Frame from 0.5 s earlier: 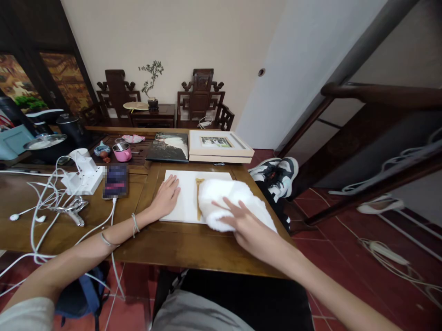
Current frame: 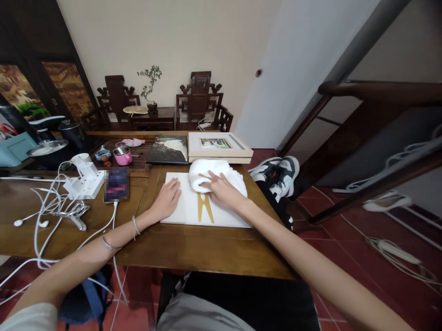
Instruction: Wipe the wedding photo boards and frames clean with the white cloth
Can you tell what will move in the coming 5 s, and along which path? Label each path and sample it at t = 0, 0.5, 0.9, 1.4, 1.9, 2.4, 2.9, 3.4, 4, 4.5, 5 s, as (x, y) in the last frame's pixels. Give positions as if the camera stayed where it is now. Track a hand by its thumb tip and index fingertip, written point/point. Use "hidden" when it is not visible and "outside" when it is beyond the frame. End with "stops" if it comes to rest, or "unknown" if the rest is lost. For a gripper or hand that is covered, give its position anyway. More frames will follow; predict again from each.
white fluffy cloth: (213, 177) (217, 203) (207, 189) (210, 185) (200, 207) (182, 171) (234, 194) (225, 172) (244, 213) (228, 179) (227, 185)
right hand: (217, 192)/(198, 186) (230, 236)/(203, 230) (205, 208)/(190, 205) (214, 202)/(196, 197) (220, 225)/(199, 233) (183, 180)/(171, 180) (255, 216)/(234, 213) (237, 187)/(219, 188) (273, 241)/(244, 237) (240, 197)/(219, 193) (241, 203)/(217, 200)

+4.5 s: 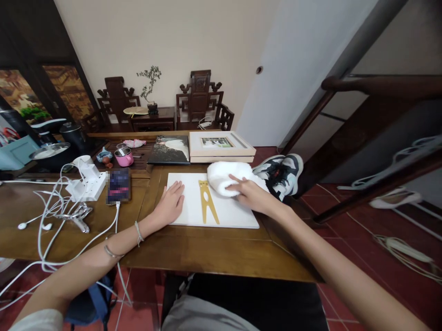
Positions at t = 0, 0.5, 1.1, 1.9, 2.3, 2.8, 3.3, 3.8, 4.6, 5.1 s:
white fluffy cloth: (231, 178) (230, 185) (249, 221) (254, 228) (224, 172) (231, 222) (215, 179) (216, 194) (211, 196) (200, 204)
left hand: (182, 196)/(186, 187) (182, 196)/(187, 187) (183, 196)/(188, 187) (184, 196)/(188, 187) (185, 195)/(188, 187) (185, 196)/(189, 187) (184, 195)/(188, 186) (185, 196)/(188, 187) (182, 196)/(186, 185) (173, 179)/(176, 171)
right hand: (243, 197)/(222, 194) (245, 203)/(220, 201) (279, 256)/(244, 253) (285, 260)/(255, 258) (231, 187)/(212, 183) (260, 261)/(226, 256) (210, 198)/(199, 193) (218, 216)/(205, 211) (213, 219)/(202, 215) (197, 232)/(183, 231)

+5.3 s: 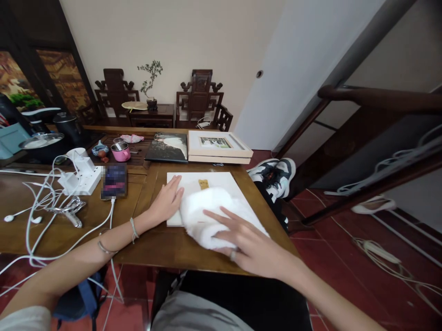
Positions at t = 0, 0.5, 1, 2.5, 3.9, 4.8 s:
white fluffy cloth: (215, 216) (197, 176) (232, 181) (229, 178) (233, 201) (235, 201)
right hand: (221, 247)/(211, 246) (187, 174)/(185, 180) (229, 185)/(224, 187) (226, 184)/(221, 185) (251, 230)/(232, 229) (252, 225)/(234, 222)

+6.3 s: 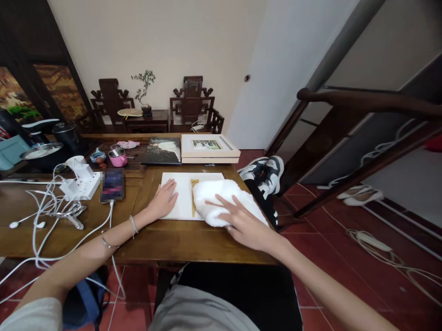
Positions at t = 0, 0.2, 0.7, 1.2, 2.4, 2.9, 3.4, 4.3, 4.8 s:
white fluffy cloth: (223, 201) (213, 177) (214, 209) (205, 194) (193, 185) (188, 172) (238, 215) (236, 212) (219, 179)
right hand: (235, 228)/(215, 226) (214, 192)/(201, 187) (229, 234)/(205, 232) (203, 214)/(189, 210) (198, 194)/(190, 198) (186, 175)/(179, 173) (251, 242)/(239, 239) (263, 244)/(239, 239) (224, 196)/(210, 192)

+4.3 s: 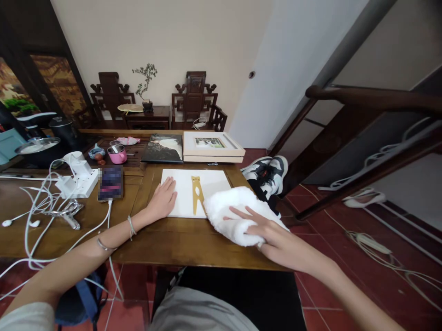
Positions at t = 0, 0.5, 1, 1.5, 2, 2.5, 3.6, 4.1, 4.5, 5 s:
white fluffy cloth: (239, 214) (222, 178) (225, 185) (221, 210) (209, 186) (201, 178) (201, 197) (179, 170) (230, 198) (218, 171)
right hand: (267, 249)/(242, 242) (227, 196)/(212, 192) (228, 199)/(213, 193) (232, 239)/(209, 236) (208, 206)/(193, 201) (195, 193)/(184, 187) (209, 211)/(196, 210) (176, 172)/(169, 172) (243, 212)/(231, 205) (221, 182)/(209, 179)

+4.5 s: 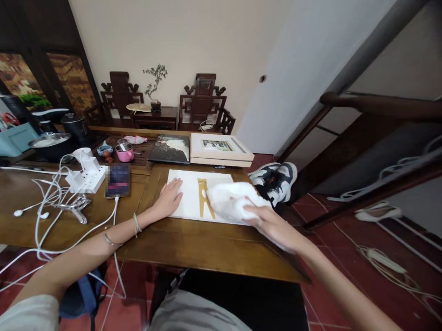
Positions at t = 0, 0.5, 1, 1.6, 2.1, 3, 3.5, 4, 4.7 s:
white fluffy cloth: (236, 202) (225, 174) (240, 221) (232, 191) (224, 174) (220, 176) (211, 200) (212, 203) (200, 195)
left hand: (181, 194)/(184, 183) (182, 193)/(185, 184) (181, 193)/(184, 184) (181, 194)/(184, 185) (181, 194)/(185, 185) (181, 194)/(184, 184) (181, 194)/(185, 185) (180, 193)/(184, 184) (176, 180)/(179, 175)
right hand: (250, 218)/(237, 209) (227, 185)/(215, 182) (270, 252)/(243, 248) (244, 215)/(224, 211) (233, 186)/(218, 185) (211, 190)/(203, 187) (212, 223)/(200, 221) (209, 229)/(197, 227) (190, 217)/(181, 213)

